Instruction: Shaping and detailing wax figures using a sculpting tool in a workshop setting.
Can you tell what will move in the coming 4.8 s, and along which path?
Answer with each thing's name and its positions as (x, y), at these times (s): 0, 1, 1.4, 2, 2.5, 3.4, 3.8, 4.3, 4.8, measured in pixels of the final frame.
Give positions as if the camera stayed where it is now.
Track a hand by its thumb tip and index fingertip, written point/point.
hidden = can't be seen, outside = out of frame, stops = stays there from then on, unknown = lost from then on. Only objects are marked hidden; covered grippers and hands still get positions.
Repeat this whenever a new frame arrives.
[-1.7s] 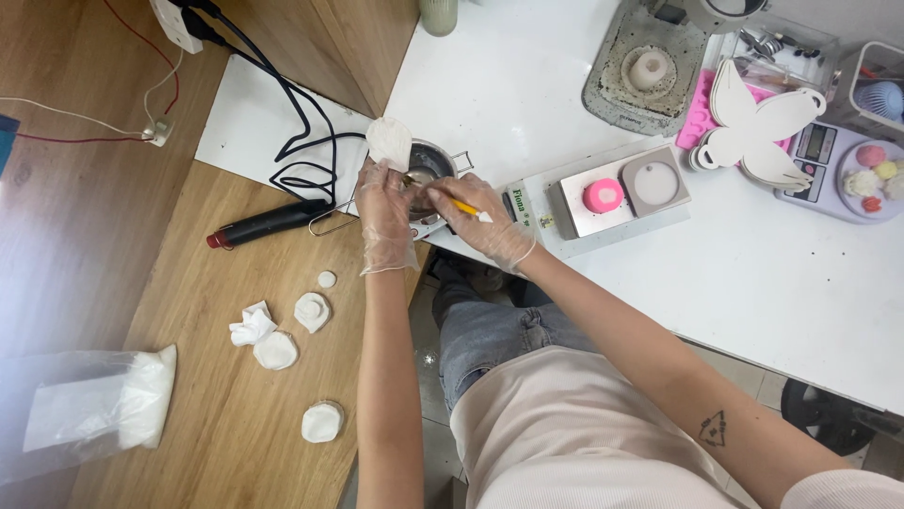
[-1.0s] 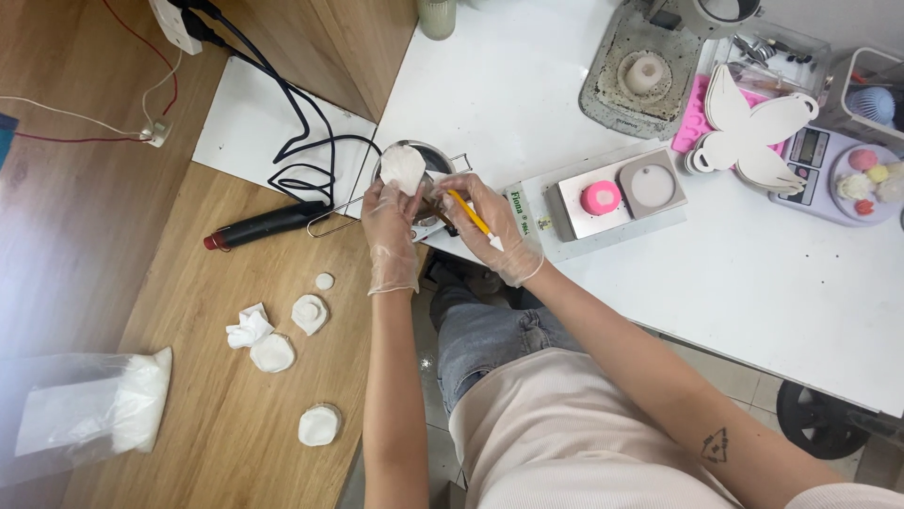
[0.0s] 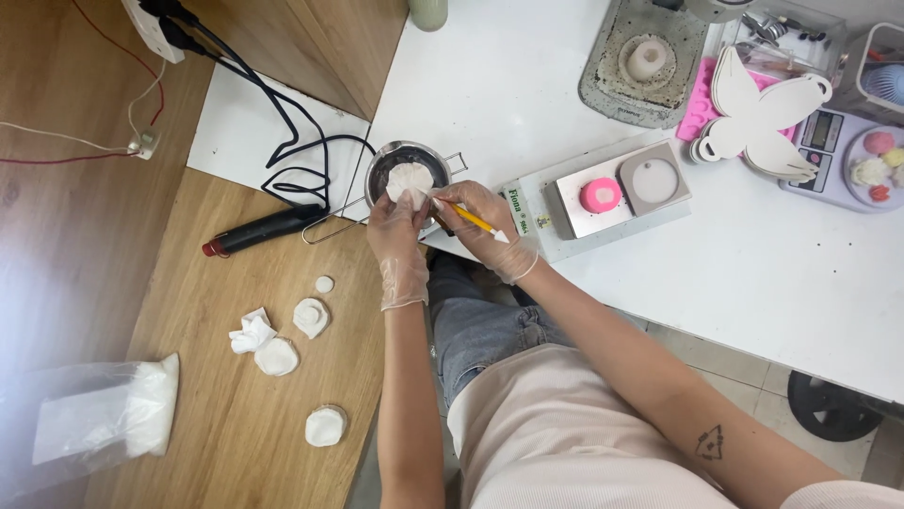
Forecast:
yellow sculpting tool: (473, 219) (467, 223) (466, 229) (460, 222) (455, 211) (467, 223) stops

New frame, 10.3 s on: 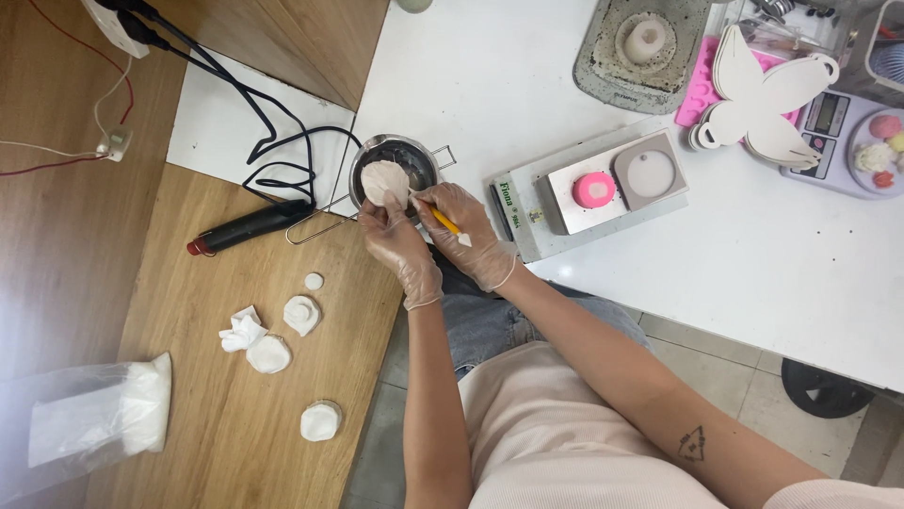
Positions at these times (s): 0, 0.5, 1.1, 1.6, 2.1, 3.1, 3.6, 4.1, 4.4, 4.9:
yellow sculpting tool: (445, 222) (438, 224) (439, 217) (442, 223) (446, 213) (443, 227) (445, 204) (443, 217) (446, 201) (447, 229)

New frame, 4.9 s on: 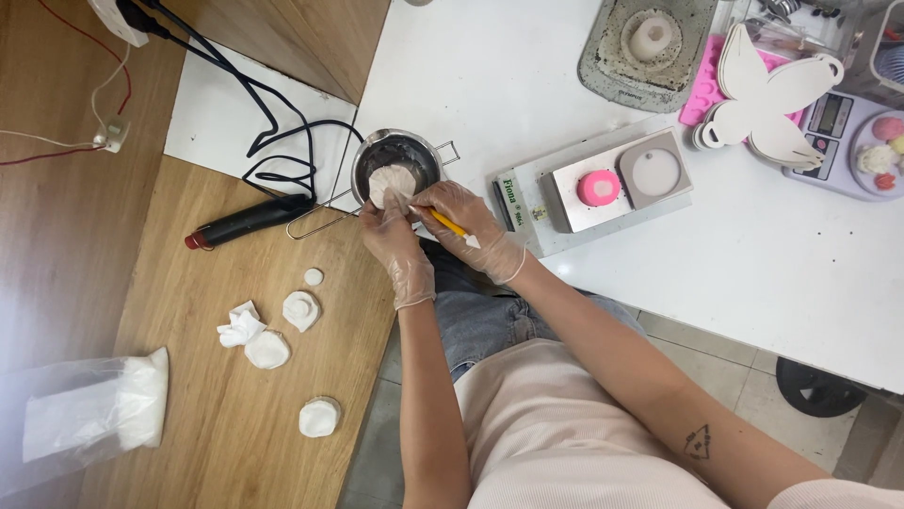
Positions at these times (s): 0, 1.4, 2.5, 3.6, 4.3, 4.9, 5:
yellow sculpting tool: (448, 223) (447, 220) (455, 230) (454, 228) (451, 203) (450, 206) (449, 197)
right hand: (415, 213)/(415, 200) (415, 207)/(420, 196) (422, 214)/(426, 203) (422, 212)/(426, 200) (418, 188)/(423, 179) stops

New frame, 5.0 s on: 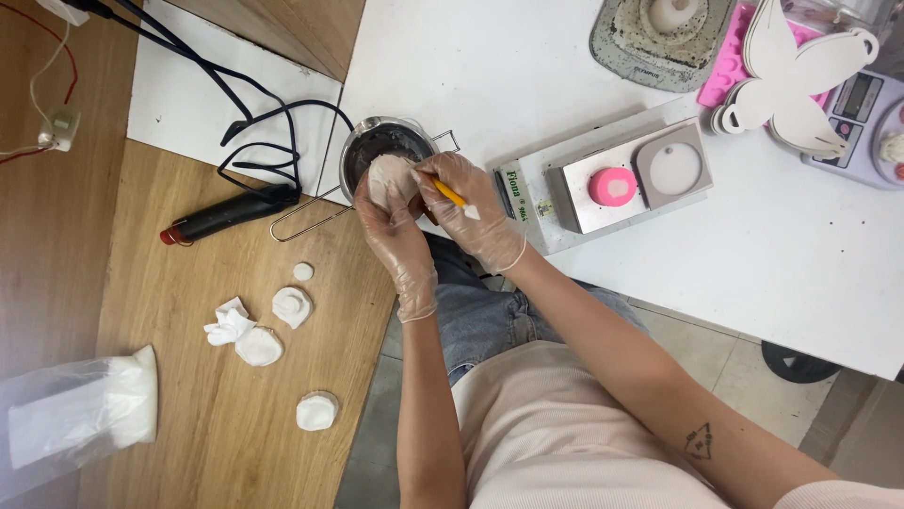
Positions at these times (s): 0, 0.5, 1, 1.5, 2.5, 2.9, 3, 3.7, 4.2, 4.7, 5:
yellow sculpting tool: (448, 191) (448, 201) (451, 213) (461, 210) (471, 204) (460, 216) (451, 223) (447, 221) (449, 214) (445, 209) (458, 202)
left hand: (391, 186)/(372, 171) (388, 187)/(370, 174) (386, 188)/(371, 175) (388, 190)/(374, 177) (390, 188)/(377, 174) (394, 191)/(380, 175) (391, 190)/(378, 173) (390, 192)/(383, 176) (392, 195)/(381, 175) (401, 199)/(386, 175) (405, 198)/(391, 178)
right hand: (416, 180)/(420, 170) (413, 190)/(419, 179) (417, 200)/(420, 184) (423, 195)/(428, 184) (429, 189)/(434, 184) (420, 201)/(427, 191) (414, 209)/(419, 196) (409, 208)/(414, 200) (408, 208)/(416, 198) (407, 204)/(413, 194) (416, 197)/(422, 187)

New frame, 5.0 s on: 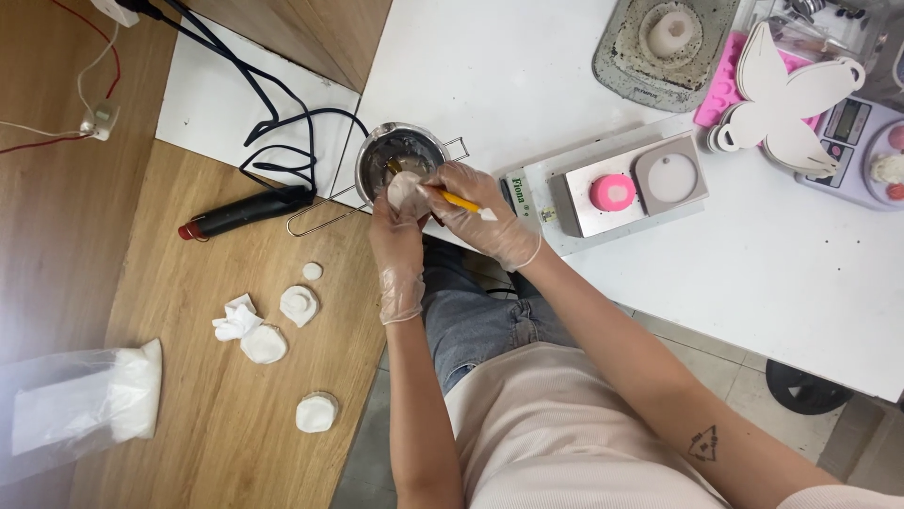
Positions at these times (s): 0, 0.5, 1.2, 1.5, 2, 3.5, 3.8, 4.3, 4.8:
yellow sculpting tool: (460, 202) (464, 205) (462, 201) (460, 210) (458, 214) (456, 203) (461, 218) (465, 204) (468, 180)
left hand: (409, 200)/(396, 180) (407, 194)/(394, 175) (407, 196)/(393, 175) (405, 198)/(391, 176) (404, 197)/(393, 175) (396, 191)/(388, 179) (383, 187)/(392, 179) stops
right hand: (421, 196)/(427, 187) (424, 195)/(430, 188) (424, 191)/(429, 182) (422, 196)/(429, 188) (421, 199)/(428, 190) (422, 194)/(427, 187) (420, 205)/(427, 196) (423, 201)/(428, 200) (431, 176)/(435, 176)

